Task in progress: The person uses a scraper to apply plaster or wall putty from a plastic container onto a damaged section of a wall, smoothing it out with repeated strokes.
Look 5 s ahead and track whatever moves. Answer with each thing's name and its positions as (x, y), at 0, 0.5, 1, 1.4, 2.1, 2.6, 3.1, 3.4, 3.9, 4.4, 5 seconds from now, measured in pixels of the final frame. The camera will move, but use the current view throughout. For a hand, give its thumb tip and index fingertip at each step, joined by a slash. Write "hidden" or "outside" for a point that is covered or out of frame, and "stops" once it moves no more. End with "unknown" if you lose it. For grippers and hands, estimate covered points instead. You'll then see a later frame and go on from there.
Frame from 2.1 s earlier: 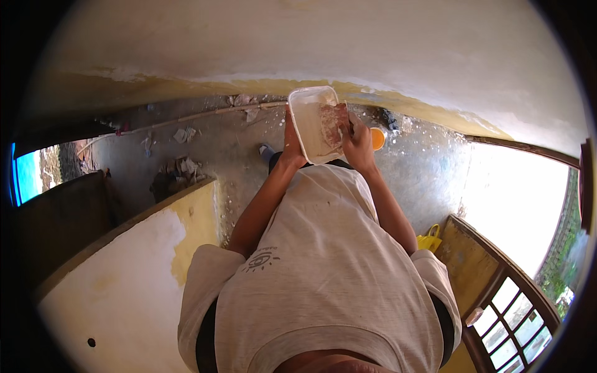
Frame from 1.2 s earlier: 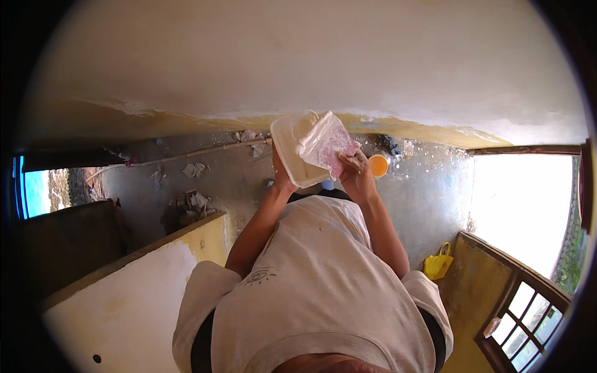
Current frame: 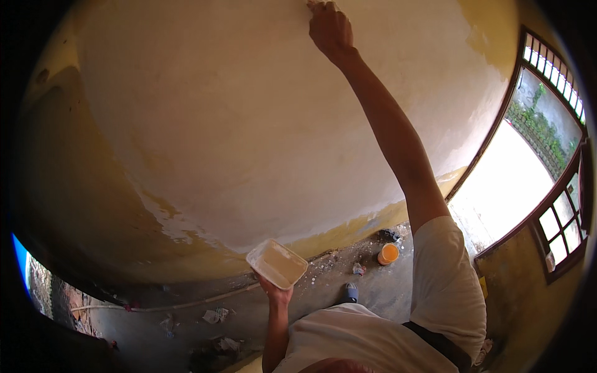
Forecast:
white rectangular plastic container: (277, 264) (266, 270) (262, 273) (264, 275) (262, 281) (260, 284) (263, 282) (265, 282) (266, 283) (272, 280) (276, 276)
reddish plaster-coated scraper: (317, 5) (299, 30) (271, 11) (234, 43) (272, 41) (278, 16) (220, 84) (332, 0) (230, 103) (269, 171) (286, 165)
left hand: (254, 269)/(266, 253) (243, 274)/(255, 259) (239, 277)/(250, 262) (241, 280)/(252, 263) (242, 289)/(251, 271) (240, 291)/(249, 273) (243, 288)/(254, 271) (244, 288)/(254, 271) (243, 290)/(253, 273) (248, 283)/(258, 268) (251, 280)/(263, 265)
right hand: (314, 14)/(321, 10) (301, 43)/(303, 33) (249, 25)/(251, 11) (242, 58)/(240, 44) (270, 62)/(272, 49) (284, 32)/(281, 16) (245, 88)/(235, 78) (335, 4)/outside (240, 113)/(234, 102) (291, 157)/(276, 149) (307, 168)/(299, 169)

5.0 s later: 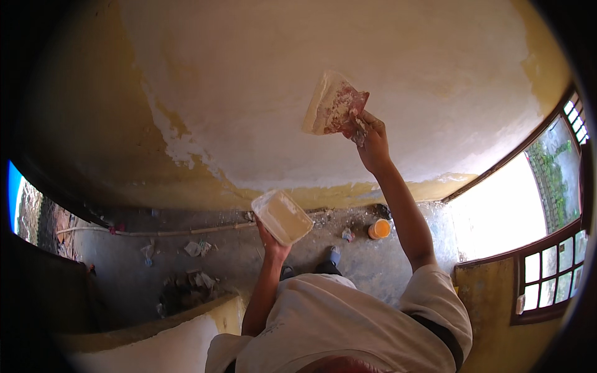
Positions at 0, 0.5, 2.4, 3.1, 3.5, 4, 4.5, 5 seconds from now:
white rectangular plastic container: (282, 217) (269, 219) (273, 214) (272, 211) (286, 224) (312, 237) (356, 237) (408, 226)
reddish plaster-coated scraper: (334, 105) (356, 54) outside (308, 145) (321, 201) (340, 226) (378, 230) (429, 220)
left hand: (256, 215)/(272, 202) (245, 222)/(259, 204) (246, 215)/(263, 200) (246, 211)/(261, 197) (260, 218)/(278, 204) (289, 222)/(311, 216) (340, 218)/(361, 220) (396, 213)/(409, 214)
right hand: (355, 114)/(346, 113) (373, 64)/(369, 53) outside (345, 140)/(318, 141) (338, 209)/(332, 208) (352, 227)/(352, 229) (387, 233)/(386, 235) (433, 224)/(432, 226)

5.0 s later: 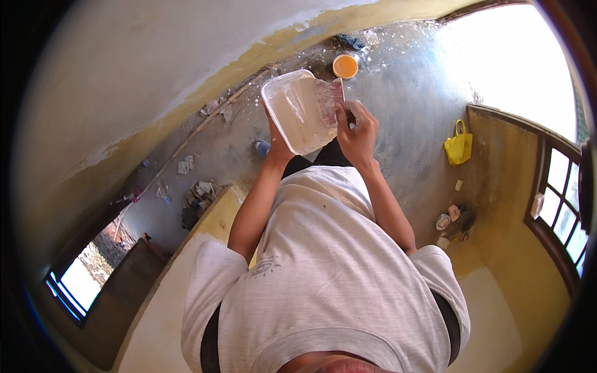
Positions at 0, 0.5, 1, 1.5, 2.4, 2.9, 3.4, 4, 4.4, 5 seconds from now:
white rectangular plastic container: (298, 112) (293, 122) (278, 223) (294, 285) (320, 260) (322, 252) (315, 253) (301, 257) (296, 260) (295, 258)
reddish plaster-coated scraper: (327, 101) (314, 102) (267, 233) (286, 289) (311, 254) (314, 247) (307, 249) (293, 255) (287, 259) (286, 256)
small clear plastic cup: hidden hidden hidden hidden hidden hidden (292, 234) (291, 265) (288, 270) (290, 272)
left hand: (263, 103)/(301, 88) (257, 129)/(287, 99) (264, 244)/(259, 216) (295, 299)/(280, 284) (325, 267)/(317, 261) (328, 259)/(320, 255) (320, 259)/(313, 255) (307, 264)/(297, 259) (303, 268)/(292, 261) (301, 267)/(292, 259)
right hand: (335, 108)/(338, 109) (326, 103)/(328, 104) (273, 231)/(276, 227) (285, 288)/(285, 285) (288, 235)/(287, 232) (291, 226)/(290, 224) (292, 229)/(290, 233) (288, 261)/(288, 265) (285, 268)/(285, 270) (289, 271)/(289, 272)

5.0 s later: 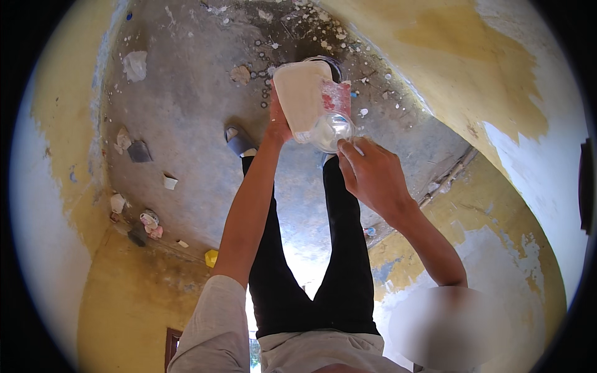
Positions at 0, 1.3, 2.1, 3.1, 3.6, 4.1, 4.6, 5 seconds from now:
white rectangular plastic container: (306, 101) (245, 122) (402, 311) outside (409, 359) (408, 341) (423, 329) (454, 320)
reddish plaster-coated scraper: (335, 98) (272, 121) (457, 349) outside (411, 368) (407, 359) (424, 345) (454, 331)
left hand: (267, 78)/(304, 73) (221, 112)/(244, 102) (360, 330)/(451, 273) outside/(443, 364) (425, 363)/(427, 350) (420, 342)/(417, 336) (438, 326)/(430, 324) (467, 318)/(459, 313)
right hand: (346, 159)/(344, 146) (298, 110)/(296, 105) (457, 354)/(491, 325) outside (406, 371)/(414, 363) (401, 362)/(404, 357) (419, 350)/(420, 345) (449, 336)/(449, 332)

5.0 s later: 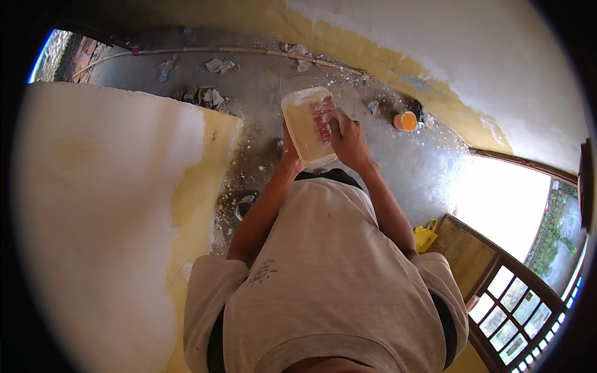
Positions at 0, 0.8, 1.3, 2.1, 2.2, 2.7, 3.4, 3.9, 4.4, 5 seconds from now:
white rectangular plastic container: (310, 127) (329, 83) (359, 70) (382, 66) (382, 68) (381, 63) (374, 60) stops
reddish plaster-coated scraper: (323, 118) (344, 69) (378, 59) (395, 55) (399, 58) (397, 52) (392, 45) (391, 53) (403, 52) (400, 53)
left hand: (292, 118)/(310, 108) (305, 66)/(332, 65) (342, 54)/(360, 54) (367, 50)/(380, 50) (368, 51)/(381, 51) (369, 49)/(381, 47) (359, 48)/(373, 43) (359, 50)/(376, 44) (359, 49)/(377, 43) (355, 52)/(372, 44)
right hand: (334, 120)/(334, 116) (354, 70)/(353, 70) (388, 58)/(388, 63) (407, 57)/(404, 59) (407, 59)/(405, 60) (406, 54)/(403, 53) (400, 56)/(397, 46) (401, 58)/(399, 50) (405, 58)/(403, 57) (407, 57)/(406, 60)

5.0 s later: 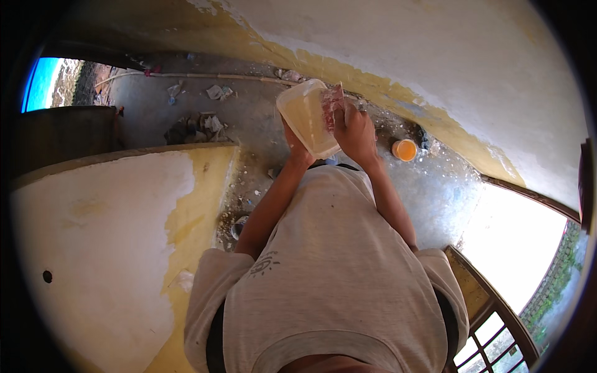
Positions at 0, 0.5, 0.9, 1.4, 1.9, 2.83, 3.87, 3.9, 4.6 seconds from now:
white rectangular plastic container: (309, 118) (316, 122) (310, 120) (299, 119) (267, 116) (234, 112) (226, 116) stops
reddish plaster-coated scraper: (331, 106) (321, 106) (320, 103) (310, 98) (260, 96) (238, 98) (229, 104) (229, 104) (232, 100)
left hand: (283, 111)/(309, 94) (290, 109)/(317, 97) (286, 111)/(312, 98) (273, 107)/(299, 96) (244, 102)/(271, 93) (215, 98)/(241, 91) (208, 101)/(232, 92) stops
right hand: (338, 111)/(341, 112) (334, 113)/(337, 105) (330, 111)/(333, 101) (311, 103)/(315, 90) (264, 99)/(269, 88) (238, 105)/(244, 94) (229, 114)/(234, 105) (229, 114)/(234, 104) (232, 107)/(238, 93)

